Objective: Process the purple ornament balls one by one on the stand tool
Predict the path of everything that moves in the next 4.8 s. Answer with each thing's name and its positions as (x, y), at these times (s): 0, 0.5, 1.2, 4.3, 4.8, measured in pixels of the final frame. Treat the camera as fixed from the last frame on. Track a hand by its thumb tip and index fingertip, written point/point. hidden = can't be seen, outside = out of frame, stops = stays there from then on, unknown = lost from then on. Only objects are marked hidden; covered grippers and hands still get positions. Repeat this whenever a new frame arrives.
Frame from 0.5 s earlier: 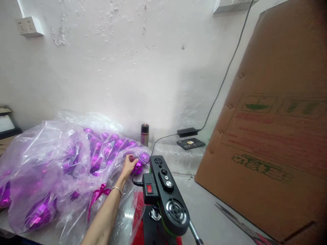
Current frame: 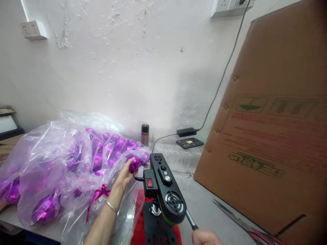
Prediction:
purple faceted ornament ball: (133, 165) (131, 226) (153, 234) (162, 241) (161, 237)
left hand: (133, 154)/(133, 160) (126, 220)/(129, 213) (158, 244)/(143, 216) outside/(155, 219) outside/(152, 215)

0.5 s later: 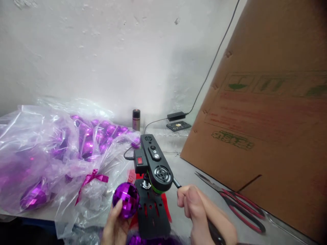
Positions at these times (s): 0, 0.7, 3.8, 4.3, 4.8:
purple faceted ornament ball: (126, 200) (145, 204) (153, 207) (152, 204) hidden
drill press lever with black grip: (197, 210) (199, 212) hidden (199, 210) (196, 218)
left hand: (120, 196)/(124, 190) (149, 210)/(136, 191) (154, 216)/(147, 192) (153, 215)/(145, 189) unknown

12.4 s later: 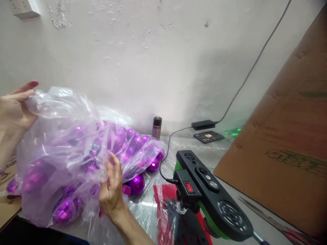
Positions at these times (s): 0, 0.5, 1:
left hand: (40, 91)/(37, 84) (106, 148)/(98, 134) (139, 189)/(141, 175)
right hand: (102, 179)/(99, 157) (82, 176)/(86, 164) outside/(97, 235)

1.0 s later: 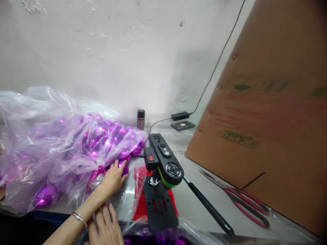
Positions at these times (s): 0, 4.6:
purple faceted ornament ball: (123, 167) (159, 203)
left hand: (123, 172)/(125, 161) (162, 212)/(152, 187)
right hand: (76, 236)/(85, 211) (215, 230)/(221, 202)

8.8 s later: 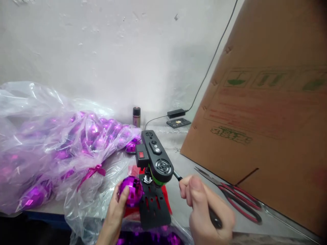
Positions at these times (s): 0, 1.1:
purple faceted ornament ball: (131, 191) (153, 198)
left hand: (127, 181)/(127, 180) (156, 207)/(148, 181)

